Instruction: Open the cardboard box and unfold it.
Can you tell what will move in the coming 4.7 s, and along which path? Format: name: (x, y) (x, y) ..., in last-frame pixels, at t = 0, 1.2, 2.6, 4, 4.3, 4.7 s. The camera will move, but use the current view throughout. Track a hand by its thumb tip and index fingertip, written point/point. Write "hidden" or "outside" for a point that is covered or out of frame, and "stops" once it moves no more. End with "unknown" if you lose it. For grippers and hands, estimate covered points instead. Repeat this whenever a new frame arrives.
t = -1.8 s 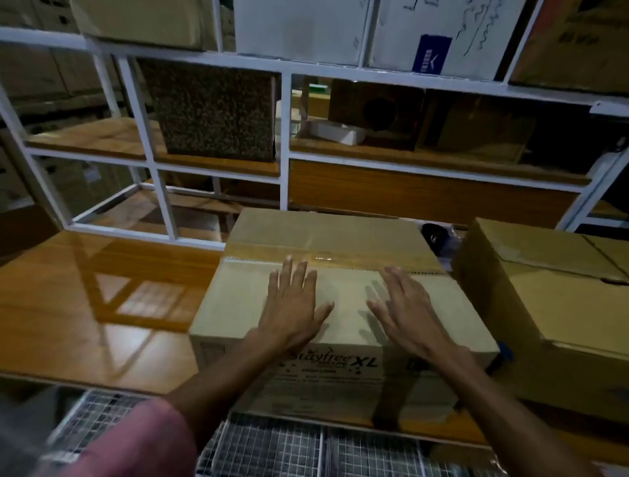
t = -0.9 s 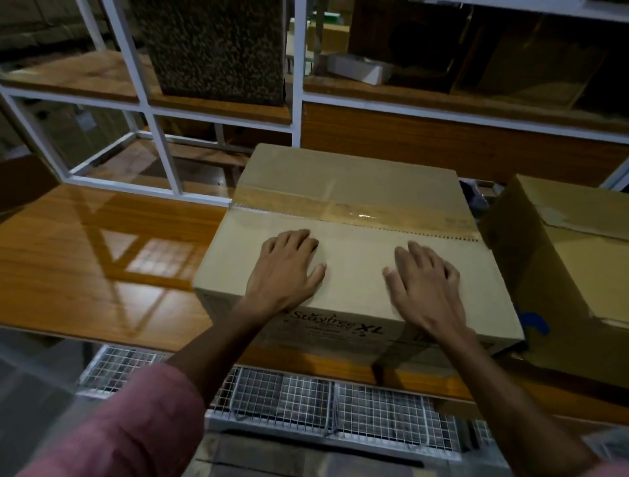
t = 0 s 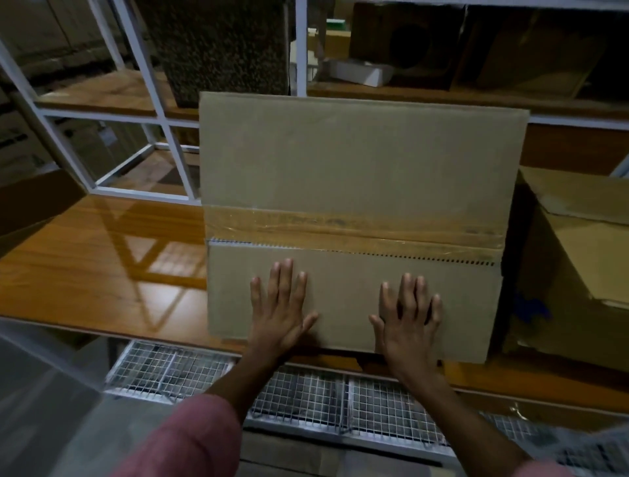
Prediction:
large beige Stayfree cardboard box: (359, 226) (341, 237) (309, 261) (304, 277) (307, 279) (302, 267)
left hand: (315, 311)/(296, 269) (302, 209)/(288, 176) (288, 267)/(279, 277) (335, 372)/(323, 320) (323, 300)/(313, 278) (295, 305)/(300, 277)
right hand: (376, 316)/(393, 281) (429, 217)/(442, 190) (353, 272)/(358, 270) (370, 354)/(361, 323) (329, 334)/(320, 312) (278, 271)/(296, 266)

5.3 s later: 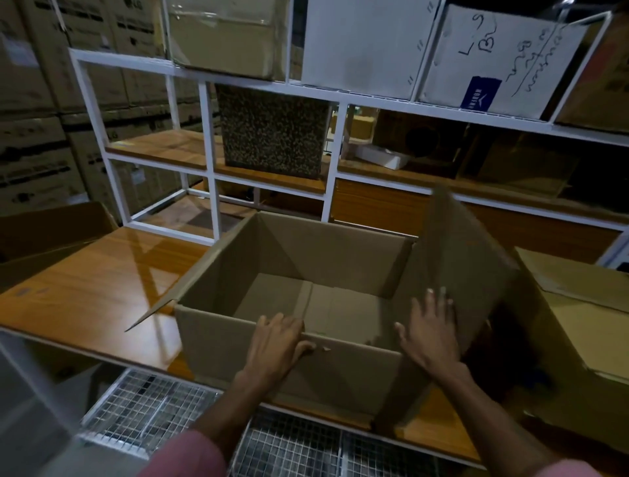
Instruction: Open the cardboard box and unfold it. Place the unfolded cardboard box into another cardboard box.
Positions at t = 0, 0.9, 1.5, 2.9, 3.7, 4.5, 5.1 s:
large beige Stayfree cardboard box: (314, 310) (289, 308) (323, 322) (316, 316) (409, 298) stops
yellow-brown Flipkart cardboard box: (580, 334) (580, 334) (580, 334) (580, 334) outside outside outside
left hand: (314, 347)/(299, 341) (274, 331)/(261, 329) (341, 346)/(326, 341) (513, 347)/(501, 321) (627, 319)/(582, 293) outside/(609, 217) (596, 281)/(577, 239)
right hand: (397, 320)/(416, 297) (373, 364)/(390, 357) (430, 380)/(451, 386) (575, 337)/(581, 318) outside outside outside

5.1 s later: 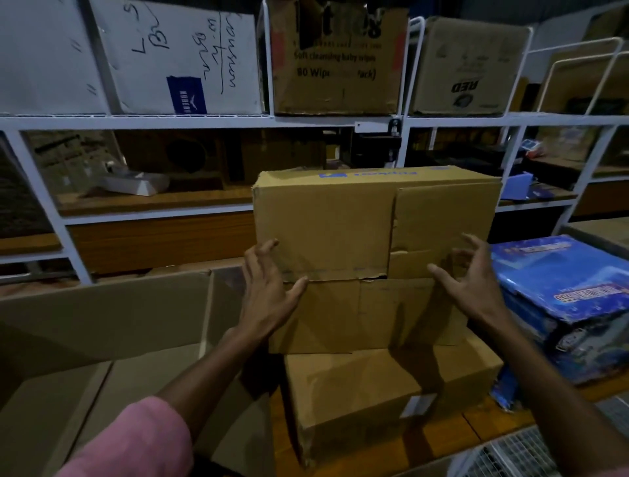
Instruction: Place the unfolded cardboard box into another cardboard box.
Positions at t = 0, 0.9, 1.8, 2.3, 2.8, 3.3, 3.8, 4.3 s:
yellow-brown Flipkart cardboard box: (371, 264) (370, 260) (363, 304) (363, 301) (368, 303) (364, 302) (363, 314) (345, 336)
left hand: (308, 276)/(277, 238) (306, 234)/(285, 181) (313, 328)/(304, 310) (349, 350)/(347, 330) (334, 299)/(326, 275) (289, 305)/(276, 296) (303, 219)/(287, 250) (333, 354)/(321, 343)
right hand: (428, 266)/(464, 232) (434, 225)/(461, 173) (391, 299)/(396, 296) (340, 310)/(338, 263) (348, 283)/(362, 256) (312, 283)/(327, 283) (341, 227)/(339, 227) (341, 357)/(340, 327)

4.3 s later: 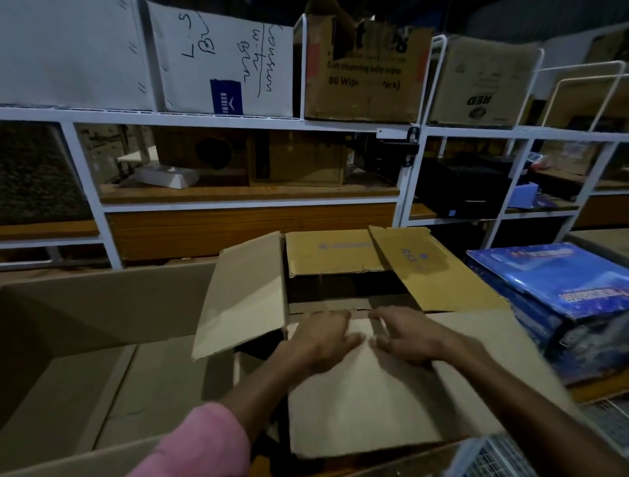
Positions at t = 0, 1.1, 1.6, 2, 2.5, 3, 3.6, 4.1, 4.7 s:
yellow-brown Flipkart cardboard box: (374, 320) (381, 311) (386, 319) (381, 314) (369, 314) (381, 314) (376, 321) (378, 310) hidden
left hand: (365, 333)/(351, 325) (370, 314)/(363, 324) (373, 324)/(360, 339) (369, 328)/(356, 343) (365, 329)/(349, 337) (346, 368)/(328, 346) (335, 398)/(305, 348) (332, 376)/(307, 348) unknown
right hand: (372, 337)/(368, 312) (443, 287)/(460, 287) (387, 329)/(385, 310) (358, 259)/(365, 221) (344, 256)/(350, 235) (393, 293)/(386, 282) (465, 364)/(495, 324) (459, 359)/(472, 327) unknown

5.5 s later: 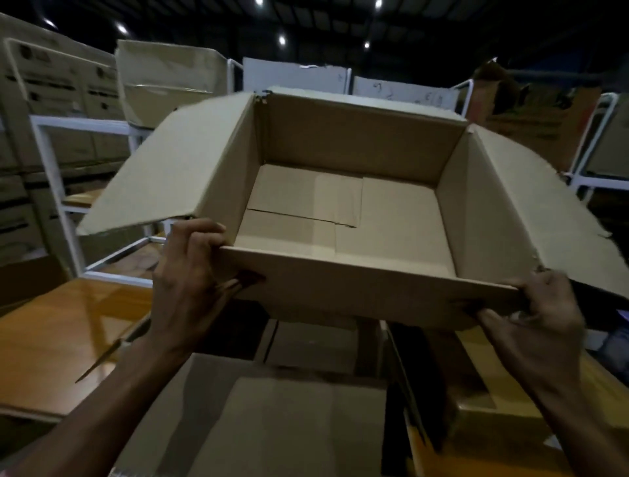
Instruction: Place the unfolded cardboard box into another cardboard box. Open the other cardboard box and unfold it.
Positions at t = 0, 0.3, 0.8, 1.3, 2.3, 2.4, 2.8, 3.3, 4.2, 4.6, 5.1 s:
yellow-brown Flipkart cardboard box: hidden (302, 248) (296, 294) (290, 298) (291, 327) (292, 323) (286, 313) (285, 311) (284, 322) stops
small brown iced tea cardboard box: (521, 398) (521, 398) (521, 398) (521, 398) (521, 398) (521, 398) (521, 398) (521, 398) (521, 398) (538, 377) (512, 370)

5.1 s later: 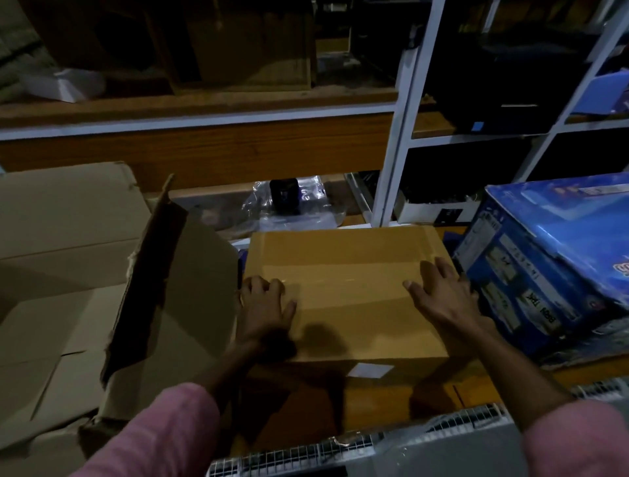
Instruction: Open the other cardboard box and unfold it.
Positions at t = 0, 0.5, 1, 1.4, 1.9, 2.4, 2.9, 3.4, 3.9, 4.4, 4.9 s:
small brown iced tea cardboard box: (349, 300) (352, 305) (361, 260) (360, 259) (358, 260) (349, 264) (370, 306) (355, 302) (349, 299) (353, 296) (341, 299)
left hand: (296, 300)/(280, 296) (293, 289)/(269, 265) (278, 301)/(239, 265) (263, 237)/(239, 211) (282, 204)/(260, 179) (279, 214)/(259, 189) (290, 310)/(263, 271) (285, 348)/(273, 328) (338, 311)/(328, 287) (339, 331)/(323, 300) (320, 335)/(306, 310)
right hand: (406, 282)/(422, 268) (410, 277)/(425, 257) (427, 290)/(442, 290) (461, 244)/(481, 231) (417, 195)/(439, 182) (424, 203)/(446, 179) (469, 275)/(493, 251) (429, 358)/(449, 329) (353, 354)/(359, 328) (438, 306)/(454, 288) (423, 313)/(432, 304)

